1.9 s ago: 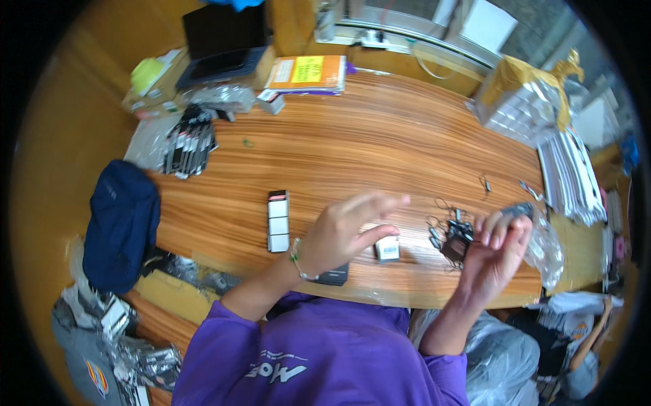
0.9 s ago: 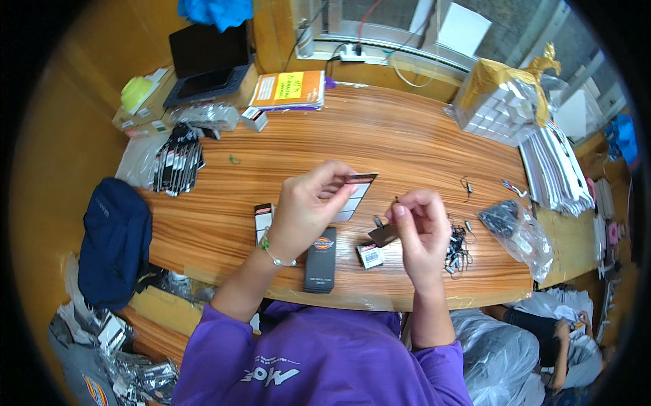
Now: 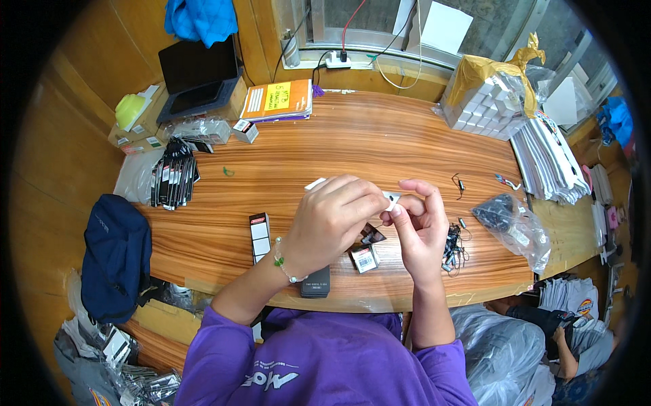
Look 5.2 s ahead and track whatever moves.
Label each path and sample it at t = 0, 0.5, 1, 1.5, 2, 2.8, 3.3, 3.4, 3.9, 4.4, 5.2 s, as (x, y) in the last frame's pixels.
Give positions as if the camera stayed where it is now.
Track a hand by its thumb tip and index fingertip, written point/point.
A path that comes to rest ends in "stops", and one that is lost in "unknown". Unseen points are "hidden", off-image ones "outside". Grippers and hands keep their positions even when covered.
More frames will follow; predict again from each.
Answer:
black hang tag with barcode label and cord: (370, 235) (384, 229) (398, 221) (378, 219) (369, 213) (366, 247) (361, 235) (360, 233) (318, 184) (307, 207) (303, 203)
long white label tag: (351, 193) (357, 169) (389, 213) (387, 214) hidden hidden hidden hidden (309, 217) (302, 230) (298, 227)
left hand: (370, 212)/(382, 205) (378, 212)/(387, 208) (373, 209)/(372, 205) (381, 218)/(379, 207) (368, 196)/(370, 202) (381, 209)/(371, 200) (377, 197)/(371, 180) (365, 183)/(358, 159) (325, 159)/(326, 147) (308, 192)/(304, 177) (294, 153)/(300, 143)
right hand: (394, 207)/(401, 184) (436, 183)/(430, 180) (469, 185)/(460, 181) (433, 196)/(429, 182) (391, 214)/(398, 197) (382, 225)/(391, 211) (367, 216)/(368, 213) (371, 198)/(370, 201) (350, 105)/(344, 114) (314, 112)/(310, 120) (353, 206)/(349, 196)

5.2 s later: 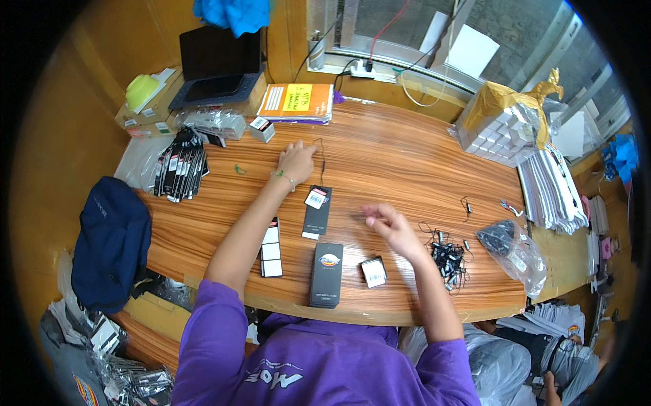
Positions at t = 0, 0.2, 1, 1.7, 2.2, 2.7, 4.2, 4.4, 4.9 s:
left hand: (309, 158)/(315, 149) (302, 142)/(310, 128) (335, 268)/(334, 252) (274, 239)/(273, 220) (314, 163)/(311, 148) (328, 145)/(325, 131) (325, 286)/(330, 248) (327, 276)/(329, 251) (321, 270)/(322, 253)
right hand: (367, 220)/(363, 209) (382, 243)/(378, 231) (372, 265)/(373, 260) (379, 261)/(378, 255) (406, 244)/(397, 244) (402, 243)/(394, 246) (375, 278)/(378, 261) (380, 274)/(379, 265) (377, 265)/(380, 253)

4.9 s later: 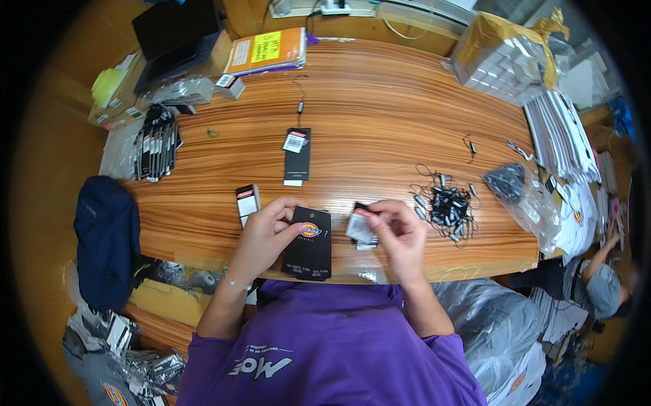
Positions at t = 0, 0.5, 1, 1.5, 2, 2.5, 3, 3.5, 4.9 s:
black logo hang tag: (307, 244) (320, 255) (340, 240) (397, 213) (381, 224) (373, 217) (345, 223) (283, 196) (332, 187)
small barcode tag: (361, 225) (327, 245) (338, 227) (406, 205) (387, 211) (375, 199) (346, 197) (276, 175) (339, 176)
black cord with plastic seal: hidden hidden (420, 200) (432, 181) (425, 176) (398, 173) (370, 170) (343, 168) (371, 191)
left hand: (304, 229)/(304, 209) (311, 242)/(311, 220) (325, 221)/(330, 207) (400, 197)/(408, 192) (379, 202)/(388, 193) (363, 185)/(374, 176) (332, 184)/(341, 171) (263, 163)/(268, 150) (329, 171)/(327, 156)
right hand: (367, 219)/(369, 204) (334, 241)/(339, 223) (425, 203)/(429, 197) (423, 179)/(421, 165) (433, 175)/(432, 167) (417, 182)/(400, 163) (328, 197)/(324, 191) (388, 184)/(378, 191) (407, 176)/(415, 164)

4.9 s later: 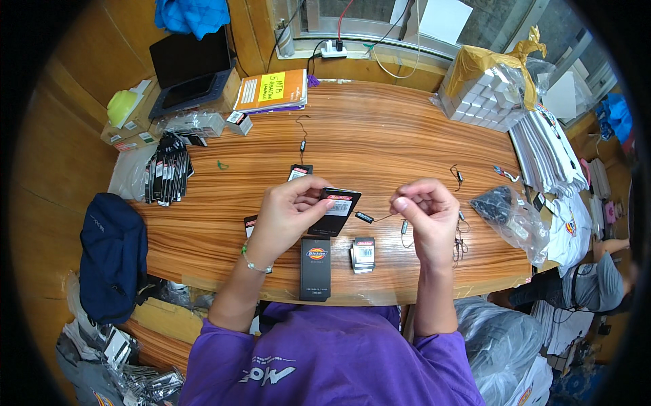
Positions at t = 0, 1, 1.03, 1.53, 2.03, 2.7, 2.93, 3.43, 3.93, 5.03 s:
black logo hang tag: (334, 214) (349, 216) (349, 216) (365, 195) (349, 220) (371, 258) (365, 259) (361, 190) (355, 199) (367, 190)
small barcode tag: (339, 205) (352, 205) (352, 205) (355, 207) (358, 208) (365, 240) (367, 252) (363, 222) (358, 192) hidden
black cord with plastic seal: (366, 217) (369, 222) (369, 223) (370, 225) (392, 195) (405, 208) (402, 209) (377, 218) (376, 203) (359, 216)
left hand: (330, 202)/(328, 189) (347, 208)/(347, 197) (348, 208)/(347, 198) (361, 203)/(361, 195) (360, 196)/(362, 193) (376, 255)/(378, 253) (367, 247)/(370, 248) (348, 203)/(358, 193) (349, 192)/(348, 173) (356, 205)/(361, 191)
right hand: (395, 203)/(402, 193) (370, 209)/(371, 208) (369, 210)/(370, 208) (378, 199)/(381, 198) (409, 172)/(419, 168) (447, 163)/(456, 159) (440, 164)/(449, 161) (393, 205)/(403, 207) (382, 203)/(387, 201) (369, 194)/(375, 185)

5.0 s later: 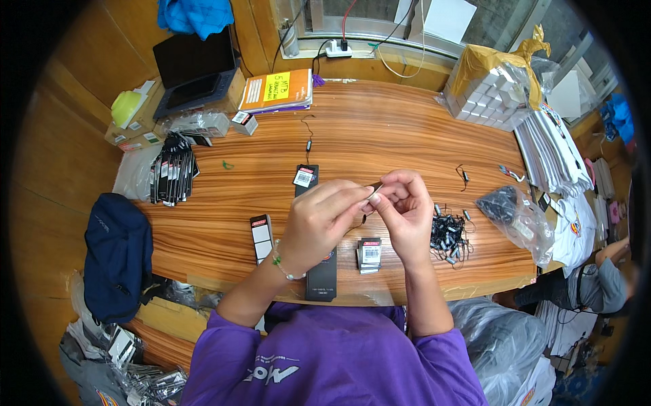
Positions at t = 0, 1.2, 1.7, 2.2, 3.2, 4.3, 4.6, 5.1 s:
black logo hang tag: (372, 190) (378, 233) (345, 225) (331, 224) hidden (343, 233) (341, 235) (355, 221)
black cord with plastic seal: (365, 216) (386, 221) (361, 224) hidden hidden (363, 185) (368, 190) (376, 197)
long white label tag: (261, 239) (261, 239) (252, 238) (331, 193) (343, 193) (344, 198) (344, 199) (350, 194)
left hand: (361, 205)/(367, 191) (279, 215)/(269, 186) (264, 224)/(265, 208) (337, 194)/(335, 183) (348, 201)/(346, 188) (329, 200)/(330, 197) (345, 199)/(329, 195) (354, 202)/(364, 191)
right hand: (374, 195)/(381, 186) (417, 179)/(415, 165) (367, 185)/(366, 182) (351, 191)/(358, 187) (360, 187)/(363, 179) (421, 152)/(412, 150) (409, 153)/(400, 151) (426, 146)/(418, 142)

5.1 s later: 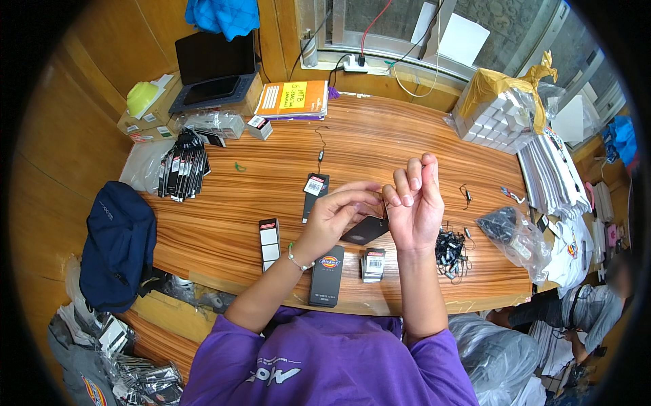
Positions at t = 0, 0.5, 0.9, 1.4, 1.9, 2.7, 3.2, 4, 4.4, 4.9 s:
black logo hang tag: (365, 229) (386, 247) (353, 193) (365, 201) (354, 217) (355, 218) (354, 240) (355, 242) (367, 233) (356, 197)
black cord with plastic seal: (387, 208) (391, 203) (381, 189) (382, 198) (358, 194) (360, 201) (363, 219) (369, 218) (378, 206) (389, 148)
long white label tag: (368, 202) (374, 199) (360, 167) (364, 194) hidden hidden hidden hidden hidden hidden
left hand: (364, 213)/(374, 202) (374, 225)/(381, 215) (349, 190)/(350, 178) (345, 189)/(344, 178) (349, 190)/(347, 183) (356, 192)/(353, 194) (361, 204)/(359, 212) (366, 205)/(365, 211) (376, 195)/(371, 199) (353, 167)/(346, 144)
right hand: (436, 164)/(429, 159) (447, 164)/(440, 159) (413, 182)/(408, 175) (421, 181)/(417, 177) (377, 195)/(378, 189) (366, 203)/(371, 196) (367, 221)/(374, 211) (374, 220)/(379, 212) (387, 210)/(388, 199) (382, 148)/(371, 162)

